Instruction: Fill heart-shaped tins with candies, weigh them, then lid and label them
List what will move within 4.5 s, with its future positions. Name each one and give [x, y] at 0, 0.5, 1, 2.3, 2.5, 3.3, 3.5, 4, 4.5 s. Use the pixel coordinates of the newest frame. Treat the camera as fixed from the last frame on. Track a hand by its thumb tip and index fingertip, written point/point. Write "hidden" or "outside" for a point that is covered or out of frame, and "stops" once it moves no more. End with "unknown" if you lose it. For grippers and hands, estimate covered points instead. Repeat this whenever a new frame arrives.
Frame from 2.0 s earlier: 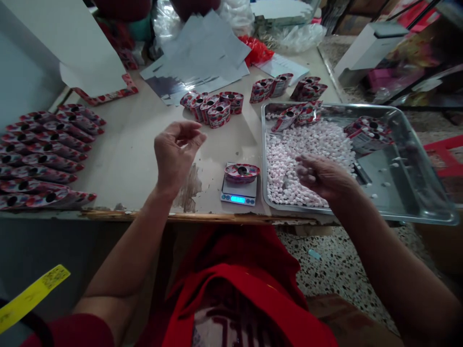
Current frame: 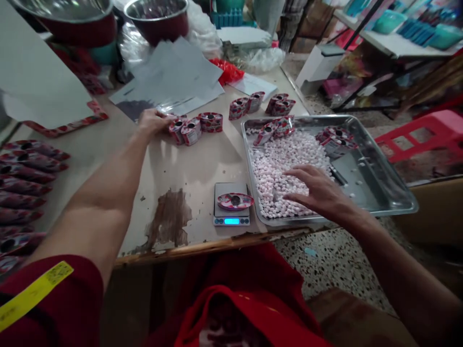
red patterned candy container: [235, 200] [235, 200] [235, 200] [276, 155] [272, 161] [246, 159] [184, 159] [175, 212] [233, 197]
red patterned candy container: hidden [114, 140] [200, 177] [214, 191] [214, 191] [214, 191] [214, 191] [200, 185] [210, 171]
right hand: [282, 195]/[281, 178] [275, 194]/[273, 190] unknown

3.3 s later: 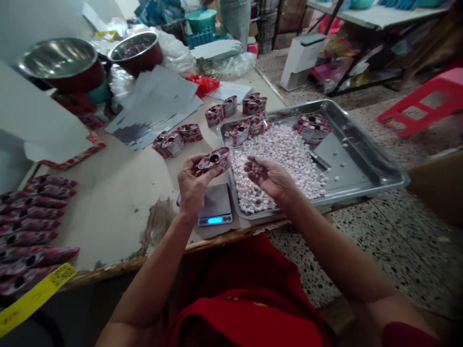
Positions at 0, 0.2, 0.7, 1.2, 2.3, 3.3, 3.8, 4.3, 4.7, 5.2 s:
red patterned candy container: [213, 161] [151, 171] [151, 217] [209, 197] [209, 197] [209, 197] [209, 197] [209, 197] [209, 197] [122, 205]
red patterned candy container: [188, 194] [188, 194] [178, 191] [184, 177] [186, 179] [186, 179] [186, 179] [186, 179] [186, 179] [188, 167]
left hand: [218, 167]/[207, 158] [160, 178]/[143, 171] [157, 223]/[143, 213] [192, 207]/[181, 190] [172, 193]/[169, 185] [175, 201]/[170, 193] [199, 209]/[194, 185] [201, 214]/[197, 191] [205, 214]/[197, 189] [142, 205]/[135, 193]
right hand: [254, 161]/[251, 159] [232, 179]/[224, 173] [178, 191]/[183, 189] [194, 168]/[201, 168] [247, 183]/[253, 179] [263, 160]/[266, 164] [229, 167]/[222, 160] [195, 200]/[189, 191] [195, 158]/[198, 156] [191, 177]/[197, 166]

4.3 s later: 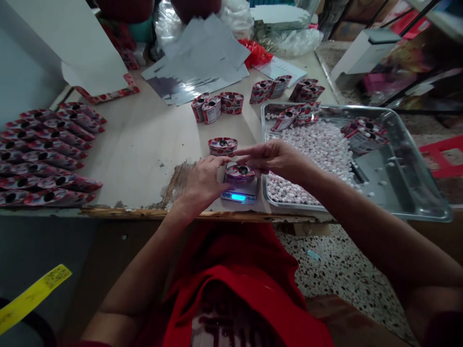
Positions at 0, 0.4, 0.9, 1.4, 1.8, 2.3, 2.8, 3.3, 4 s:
red patterned candy container: [240, 173] [240, 173] [158, 153] [66, 171] [75, 169] stops
red patterned candy container: [223, 147] [223, 147] [227, 136] [239, 176] [242, 175] [245, 170] [299, 138] [265, 142] [239, 170]
left hand: [228, 186]/[230, 162] [231, 187]/[231, 160] [174, 159]/[170, 145] [95, 166]/[85, 151] [197, 167]/[197, 160] [245, 176]/[243, 163] [292, 152]/[292, 157] [265, 152]/[257, 138] [198, 162]/[190, 152]
right hand: [238, 168]/[232, 158] [247, 125]/[245, 126] [227, 146]/[234, 138] [244, 174]/[248, 160] [282, 189]/[281, 161] [282, 163]/[283, 158] unknown

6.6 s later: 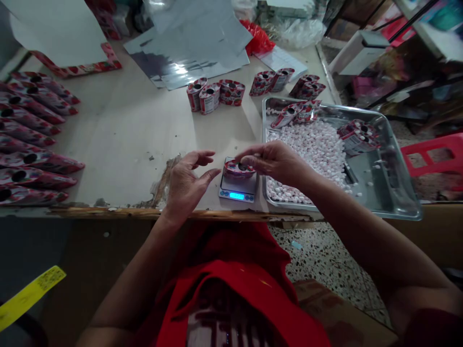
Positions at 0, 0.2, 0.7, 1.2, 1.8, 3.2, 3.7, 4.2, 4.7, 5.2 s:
red patterned candy container: [239, 168] [239, 168] [239, 168] [239, 168] [239, 168] [30, 149] [39, 148] [48, 147] stops
red patterned candy container: [209, 97] [209, 97] [209, 97] [209, 97] [209, 97] [211, 104] [237, 170] [245, 168] [245, 168] [278, 147]
handful of pale pink candies: hidden hidden hidden hidden hidden hidden hidden [304, 168] [275, 152] [282, 157]
left hand: [219, 169]/[215, 154] [220, 170]/[216, 154] [223, 177]/[220, 156] [222, 176]/[218, 158] [232, 178]/[229, 154] [59, 149]/[69, 141] [94, 150]/[73, 114] [214, 167]/[214, 146] [234, 180]/[227, 154] [270, 147]/[281, 143]
right hand: [237, 161]/[237, 166] [237, 151]/[239, 162] [234, 160]/[232, 161] [296, 127]/[301, 136] [282, 152]/[279, 147] [213, 102]/[212, 100] [245, 174]/[247, 175] [296, 158]/[302, 157] [262, 147]/[264, 147] [311, 136]/[300, 143]

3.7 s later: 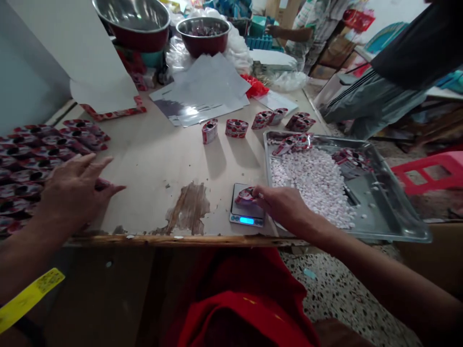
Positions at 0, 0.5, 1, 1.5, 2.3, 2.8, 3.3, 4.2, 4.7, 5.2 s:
red patterned candy container: [247, 197] [255, 195] [255, 195] [284, 177] [275, 171] [254, 195] stops
handful of pale pink candies: hidden [309, 193] [282, 181] [288, 184] [295, 188] [302, 190] hidden hidden [307, 183] [308, 198]
left hand: [125, 183]/[116, 155] [228, 195]/[229, 177] [245, 205]/[238, 182] [277, 177]/[286, 173] [281, 179]/[272, 164] [235, 194]/[225, 172] [201, 191]/[193, 173] [225, 197]/[216, 179] [229, 194]/[222, 178] [246, 202]/[243, 179]
right hand: [255, 200]/[257, 201] [300, 184]/[305, 183] [270, 178]/[272, 177] [311, 166]/[302, 171] [295, 180]/[298, 176] [293, 179]/[294, 174] [261, 190]/[263, 186] [261, 194]/[258, 191] [292, 170]/[298, 170] [302, 191]/[301, 186]

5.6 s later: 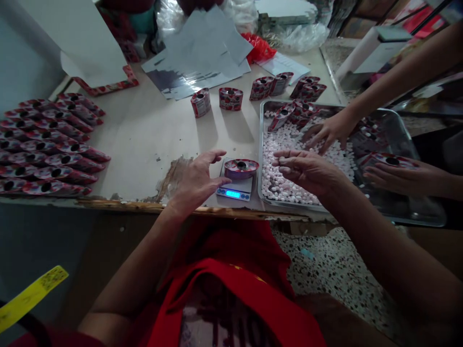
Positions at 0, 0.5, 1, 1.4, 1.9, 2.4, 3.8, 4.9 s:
red patterned candy container: [200, 102] [200, 102] [200, 102] [200, 102] [200, 102] [200, 102] [213, 116] [232, 166]
handful of pale pink candies: [284, 166] [288, 164] [291, 163] [294, 162] [290, 152] [286, 142] [290, 140] [313, 162]
left hand: [229, 181]/[227, 154] [226, 182]/[225, 157] [224, 177]/[222, 154] [225, 175]/[224, 151] [228, 180]/[224, 152] [248, 177]/[251, 162] [211, 117]/[218, 107] [182, 156]/[175, 140]
right hand: [276, 163]/[277, 156] [234, 164]/[241, 163] [243, 156]/[249, 151] [289, 157]/[289, 150] [236, 159]/[239, 159] [276, 133]/[280, 127] [284, 138]/[284, 126] [306, 151]/[310, 151]

